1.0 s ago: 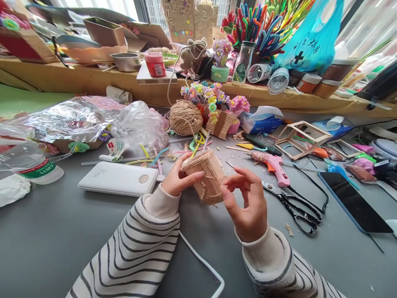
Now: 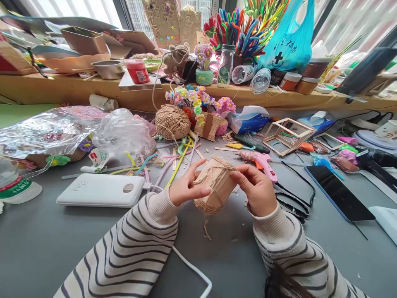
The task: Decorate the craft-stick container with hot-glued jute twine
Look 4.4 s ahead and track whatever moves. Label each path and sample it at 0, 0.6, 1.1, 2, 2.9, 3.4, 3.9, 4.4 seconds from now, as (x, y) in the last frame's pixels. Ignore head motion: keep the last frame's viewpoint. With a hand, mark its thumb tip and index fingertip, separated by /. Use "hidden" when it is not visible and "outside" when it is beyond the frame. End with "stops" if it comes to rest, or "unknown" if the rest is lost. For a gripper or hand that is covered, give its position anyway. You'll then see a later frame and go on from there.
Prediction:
craft-stick container with twine trim: (215, 185) (217, 187) (216, 186) (217, 175) (211, 171) (213, 178) (211, 181) (213, 172)
length of jute twine: (217, 195) (215, 211) (211, 215) (211, 207) (215, 208) (213, 205) (211, 202) (210, 198)
left hand: (211, 189)/(207, 160) (223, 200)/(209, 163) (223, 203)/(209, 162) (208, 200)/(200, 160) (212, 196)/(192, 155) (205, 198)/(193, 183) (206, 196)/(195, 186) (206, 187)/(207, 163)
right hand: (231, 173)/(231, 175) (225, 186)/(227, 182) (224, 192)/(222, 189) (231, 184)/(228, 179) (238, 170)/(231, 164) (249, 164)/(244, 165) (248, 166)/(242, 165) (238, 176)/(229, 170)

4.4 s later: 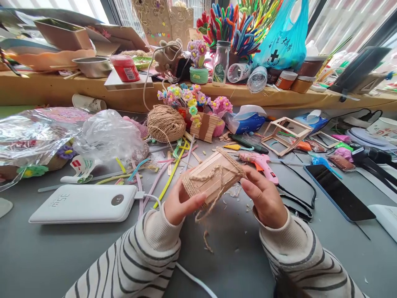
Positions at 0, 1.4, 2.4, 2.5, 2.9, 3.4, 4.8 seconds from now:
craft-stick container with twine trim: (212, 178) (218, 185) (210, 180) (205, 177) (189, 161) (171, 152) (187, 162)
small silver scissors: hidden hidden (234, 180) (234, 180) (234, 180) (226, 177) (224, 187)
length of jute twine: (209, 209) (211, 215) (228, 194) (222, 188) (197, 183) (185, 186) (193, 196)
left hand: (205, 196)/(205, 167) (210, 199)/(202, 173) (206, 204)/(204, 168) (206, 204)/(201, 168) (174, 182)/(180, 157) (151, 171)/(160, 151) (165, 172)/(175, 158)
right hand: (240, 183)/(229, 175) (224, 193)/(223, 181) (240, 189)/(238, 163) (229, 197)/(232, 167) (237, 176)/(236, 179) (232, 184)/(230, 186) (233, 193)/(233, 194)

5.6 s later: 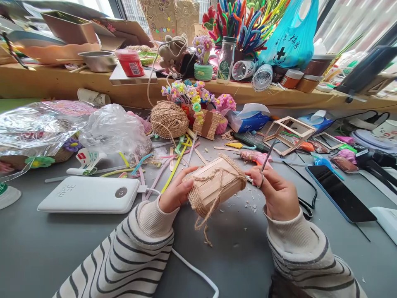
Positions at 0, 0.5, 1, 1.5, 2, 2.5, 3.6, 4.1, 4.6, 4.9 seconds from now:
small silver scissors: (264, 166) (245, 174) (244, 171) (242, 173) (245, 220) (233, 219) (230, 212) (230, 210) stops
length of jute twine: (206, 215) (212, 194) (215, 190) (215, 186) (224, 190) (219, 195) (217, 195) (207, 217) (211, 194) (214, 191)
left hand: (190, 179)/(199, 170) (207, 193)/(190, 162) (213, 193)/(191, 163) (214, 191)/(192, 163) (220, 195)/(193, 163) (214, 199)/(200, 168) (215, 195)/(197, 166) (212, 199)/(199, 164) (209, 193)/(212, 191) (210, 192)/(212, 190)
right hand: (251, 173)/(247, 175) (235, 182)/(239, 190) (235, 182)/(239, 189) (235, 182)/(236, 185) (266, 246)/(236, 261) (246, 245)/(231, 270) (239, 234)/(227, 255) (234, 229)/(225, 245) stops

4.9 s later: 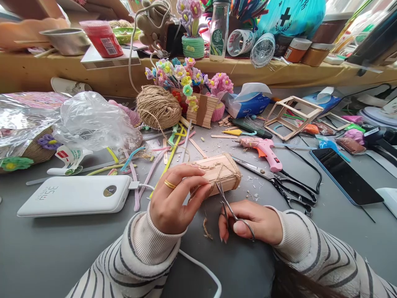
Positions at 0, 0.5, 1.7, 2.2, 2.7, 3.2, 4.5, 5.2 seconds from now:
right hand: (233, 228)/(223, 240) (239, 228)/(224, 245) (234, 216)/(220, 239) (230, 213)/(224, 236) (227, 212)/(226, 235) (235, 211)/(223, 236) (230, 211)/(226, 229) (225, 215)/(228, 232)

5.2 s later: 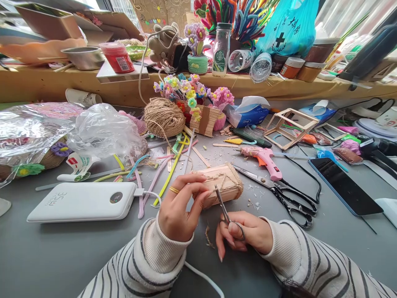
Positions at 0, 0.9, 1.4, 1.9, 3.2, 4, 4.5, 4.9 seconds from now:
craft-stick container with twine trim: (217, 184) (217, 178) (219, 178) (218, 177) (217, 185) (204, 189) (205, 188) (212, 182)
small silver scissors: (223, 208) (257, 173) (258, 172) (258, 173) (256, 175) hidden hidden hidden
length of jute twine: (209, 192) hidden hidden hidden hidden hidden hidden (204, 213)
left hand: (203, 190)/(209, 192) (208, 193)/(212, 192) (215, 196)/(217, 195) (215, 196)/(216, 197) (194, 191)/(197, 190) (194, 191)/(198, 189) (199, 192)/(203, 189) (201, 192)/(203, 192)
right hand: (228, 222)/(231, 241) (254, 176)/(231, 185) (253, 176)/(232, 186) (254, 177)/(233, 186) (251, 179)/(258, 185) (210, 193)/(203, 180) (221, 184)/(213, 186) (221, 182)/(218, 180)

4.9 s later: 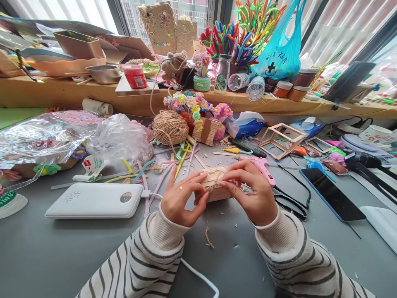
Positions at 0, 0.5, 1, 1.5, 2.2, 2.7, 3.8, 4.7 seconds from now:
length of jute twine: (206, 211) (204, 174) (201, 177) (198, 191) (207, 161) (193, 210) (154, 221) (172, 243)
left hand: (203, 194)/(205, 194) (201, 179)/(196, 180) (196, 190)/(193, 194) (172, 213)/(175, 216) (144, 196)/(145, 187) (216, 177)/(218, 181) (156, 168)/(162, 172) (199, 196)/(201, 201)
right hand: (222, 183)/(219, 182) (214, 167)/(213, 168) (212, 173)/(211, 172) (231, 174)/(232, 177) (240, 148)/(241, 152) (225, 162)/(229, 165) (297, 138)/(300, 142) (213, 185)/(214, 185)

